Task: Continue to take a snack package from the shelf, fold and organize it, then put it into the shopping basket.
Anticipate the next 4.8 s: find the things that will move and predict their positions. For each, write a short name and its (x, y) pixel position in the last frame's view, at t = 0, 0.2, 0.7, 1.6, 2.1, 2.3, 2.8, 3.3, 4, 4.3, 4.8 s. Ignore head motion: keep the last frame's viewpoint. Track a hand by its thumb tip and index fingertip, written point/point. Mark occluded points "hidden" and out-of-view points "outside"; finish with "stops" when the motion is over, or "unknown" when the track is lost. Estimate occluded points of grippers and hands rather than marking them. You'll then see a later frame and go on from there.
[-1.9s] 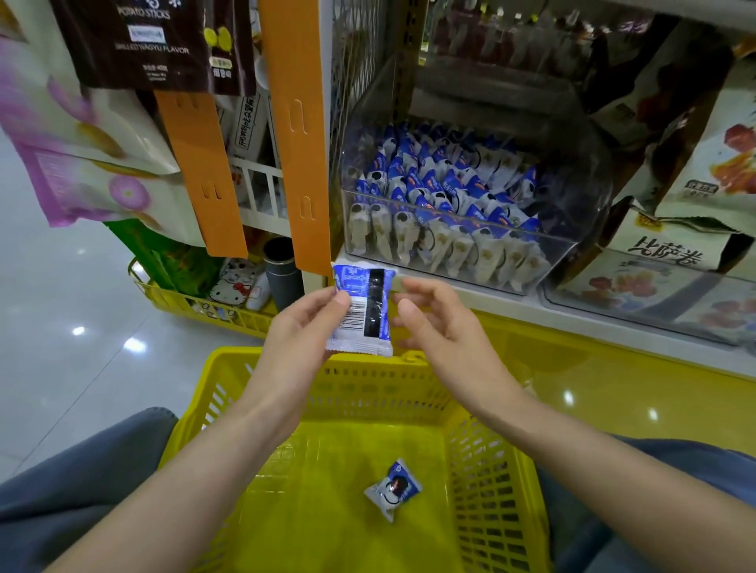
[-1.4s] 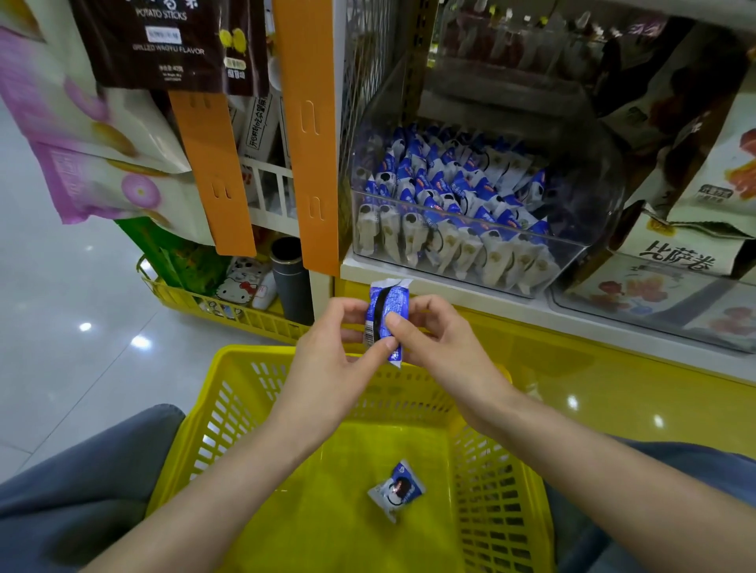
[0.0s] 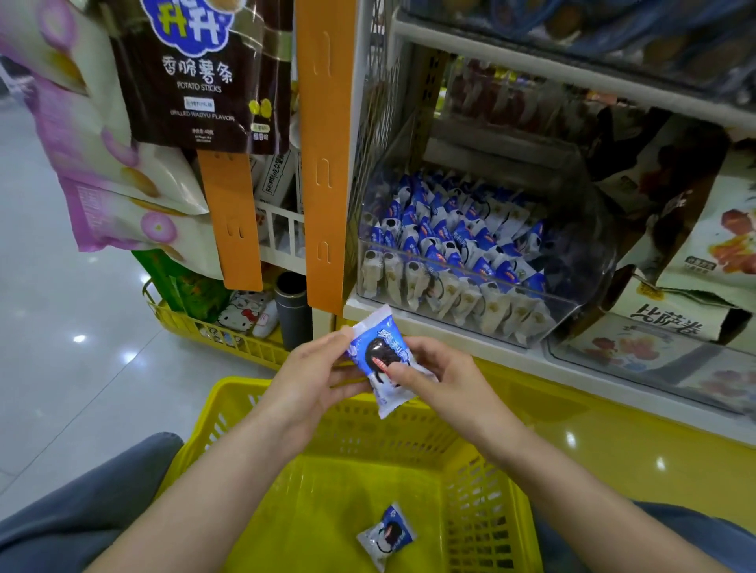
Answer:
blue and white cookie packet: (385, 359) (401, 341) (524, 190) (501, 216) hidden hidden hidden hidden hidden hidden hidden
blue and white cookie packet: hidden hidden hidden hidden hidden hidden hidden hidden (447, 234) (415, 330) (398, 373)
left hand: (356, 328)/(379, 333) (370, 302)/(385, 310) (437, 249)/(429, 249) (432, 253)/(425, 260) (431, 253)/(426, 260) (432, 253)/(427, 259) (430, 253)/(427, 260) (433, 255)/(431, 266) (442, 228)/(438, 217) (421, 339)/(412, 301) (394, 323)/(397, 343)
right hand: (385, 365)/(383, 343) (404, 347)/(401, 324) (530, 184)/(543, 177) (488, 217)/(498, 208) (525, 202)/(527, 207) (527, 218)/(531, 214) (528, 237)/(529, 232) (509, 242)/(521, 234) (457, 242)/(453, 217) (434, 302)/(424, 313) (397, 335)/(400, 335)

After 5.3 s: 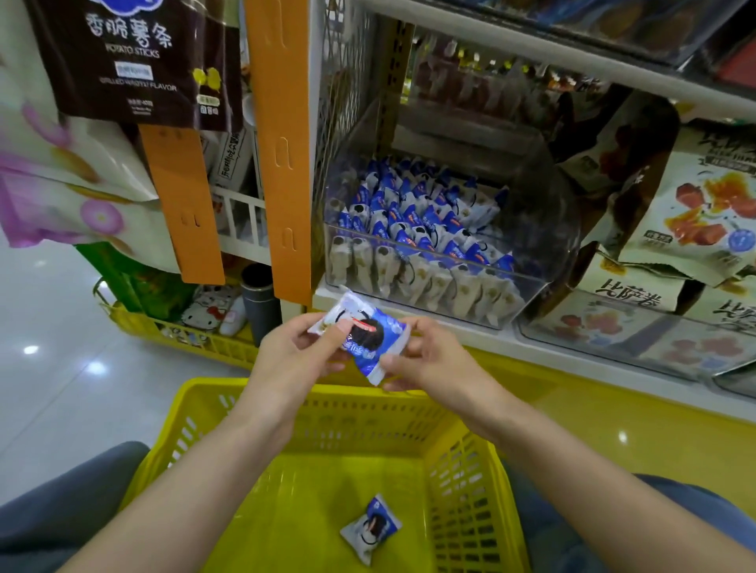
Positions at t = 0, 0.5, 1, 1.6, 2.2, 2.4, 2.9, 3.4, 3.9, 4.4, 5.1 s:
blue and white cookie packet: (364, 337) (354, 366) (331, 374) (354, 351) (347, 358) (345, 357) (337, 357) (348, 344) (343, 343) (378, 327) (405, 277)
left hand: (347, 319)/(350, 314) (351, 336)/(356, 329) (332, 335)/(338, 343) (354, 347)/(344, 326) (332, 336)/(343, 321) (351, 346)/(353, 324) (327, 339)/(333, 322) (328, 314)/(328, 308) (316, 302)/(331, 320) (346, 334)/(327, 294) (397, 290)/(393, 273)
right hand: (378, 360)/(380, 334) (347, 350)/(344, 335) (339, 343)/(337, 342) (374, 320)/(376, 331) (332, 359)/(346, 323) (347, 348)/(337, 329) (351, 341)/(338, 325) (367, 332)/(334, 338) (354, 330)/(333, 343) (388, 290)/(380, 309) (407, 294)/(405, 261)

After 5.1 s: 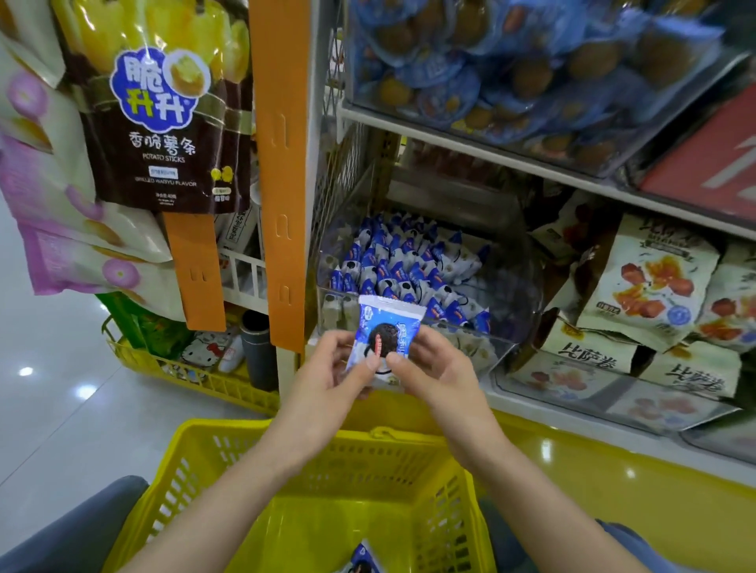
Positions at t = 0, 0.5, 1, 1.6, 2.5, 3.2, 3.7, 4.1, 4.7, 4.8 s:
blue and white cookie packet: (384, 340) (411, 264) (452, 296) (458, 261) hidden hidden hidden hidden hidden hidden
blue and white cookie packet: hidden hidden hidden hidden hidden hidden hidden hidden (374, 265) (355, 308)
left hand: (377, 352)/(374, 336) (403, 275)/(394, 257) (418, 293)/(419, 246) (371, 297)/(378, 302) (372, 305)/(378, 304) (361, 323)/(374, 306) (362, 329)/(374, 308) (363, 328)/(375, 308) (335, 291)/(337, 277) (335, 311)/(340, 301)
right hand: (385, 356)/(384, 327) (410, 273)/(417, 256) (444, 284)/(450, 282) (454, 260)/(468, 260) (438, 240)/(448, 236) (363, 213)/(364, 217) (377, 218)/(383, 223) (367, 208)/(368, 212) (399, 229)/(390, 230) (378, 269)/(368, 269)

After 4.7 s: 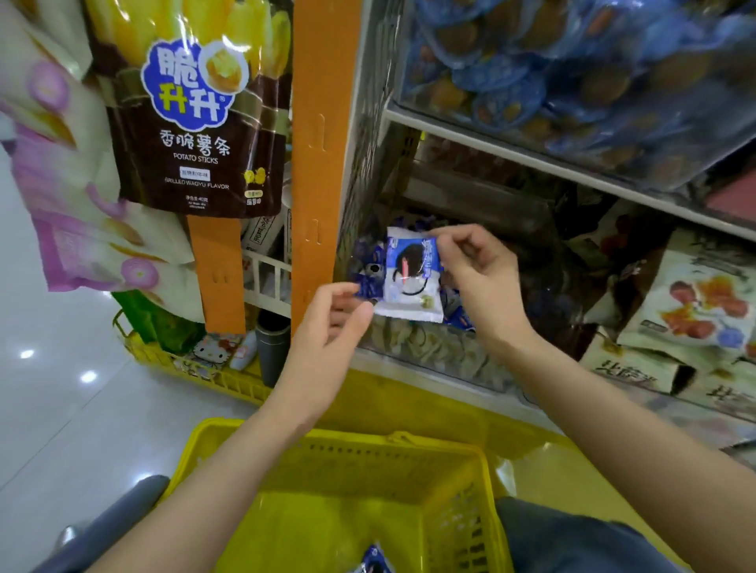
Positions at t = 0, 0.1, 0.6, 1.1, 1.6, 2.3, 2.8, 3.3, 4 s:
blue and white cookie packet: (411, 275) (391, 320) (361, 416) (353, 458) (352, 395) (364, 451) (379, 404) (352, 403) (383, 408)
left hand: (372, 302)/(371, 286) (373, 324)/(373, 310) (362, 410)/(358, 380) (340, 401)/(349, 423) (338, 386)/(338, 381) (353, 397)/(361, 416) (351, 393)/(346, 417) (344, 389)/(363, 389) (381, 413)/(372, 407)
right hand: (437, 238)/(430, 239) (416, 280)/(408, 281) (366, 376)/(360, 395) (349, 418)/(351, 408) (382, 388)/(380, 389) (361, 409)/(363, 408) (392, 382)/(390, 388) (366, 416)/(382, 380) (375, 397)/(375, 382)

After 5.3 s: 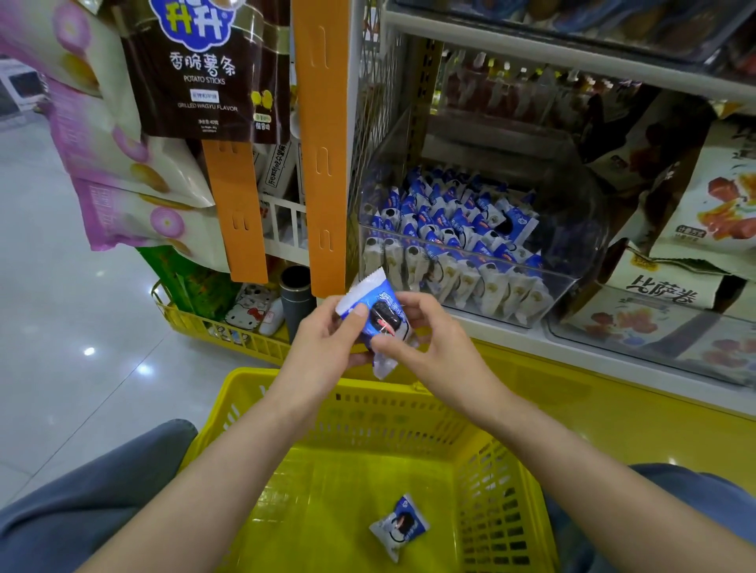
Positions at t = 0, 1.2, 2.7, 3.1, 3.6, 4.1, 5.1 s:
blue and white cookie packet: (379, 320) (433, 153) (411, 178) hidden hidden hidden hidden
blue and white cookie packet with a crumpled corner: hidden hidden hidden hidden (433, 170) (405, 234) (372, 306)
left hand: (362, 303)/(375, 301) (415, 236)/(410, 250) (411, 235)/(414, 248) (413, 237)/(415, 250) (414, 237)/(412, 247) (401, 216)/(408, 220) (346, 309)/(353, 303)
right hand: (367, 337)/(381, 300) (430, 139)/(444, 141) (408, 181)/(407, 171) (422, 170)/(433, 183) (442, 155)/(440, 154) (424, 218)/(429, 198) (395, 311)/(392, 315)

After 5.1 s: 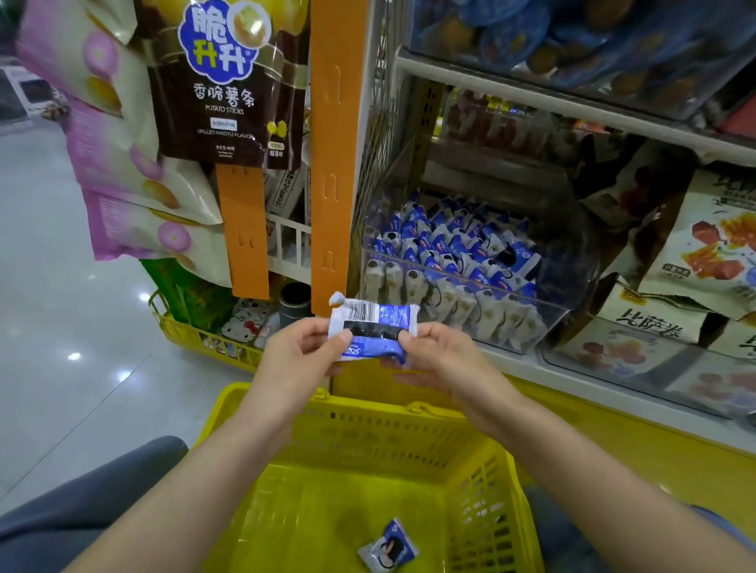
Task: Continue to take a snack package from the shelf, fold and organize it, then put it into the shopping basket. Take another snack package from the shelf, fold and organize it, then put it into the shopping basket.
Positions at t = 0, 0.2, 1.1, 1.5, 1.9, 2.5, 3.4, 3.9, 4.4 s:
blue and white cookie packet with a crumpled corner: (373, 330) (369, 346) (386, 352) (374, 373) (409, 428) (367, 512) (361, 512) (361, 512) hidden
left hand: (347, 330)/(354, 324) (350, 335)/(359, 344) (357, 335)/(371, 328) (382, 362)/(389, 345) (408, 421)/(412, 407) (362, 519)/(345, 513) (400, 424)/(400, 400) (409, 319)/(412, 303) (412, 258)/(404, 272)
right hand: (394, 334)/(391, 337) (375, 375)/(390, 331) (376, 372)/(374, 325) (354, 412)/(367, 346) (414, 386)/(416, 400) (512, 447)/(504, 447) (511, 448)/(504, 444) (485, 341)/(472, 329) (445, 196)/(445, 202)

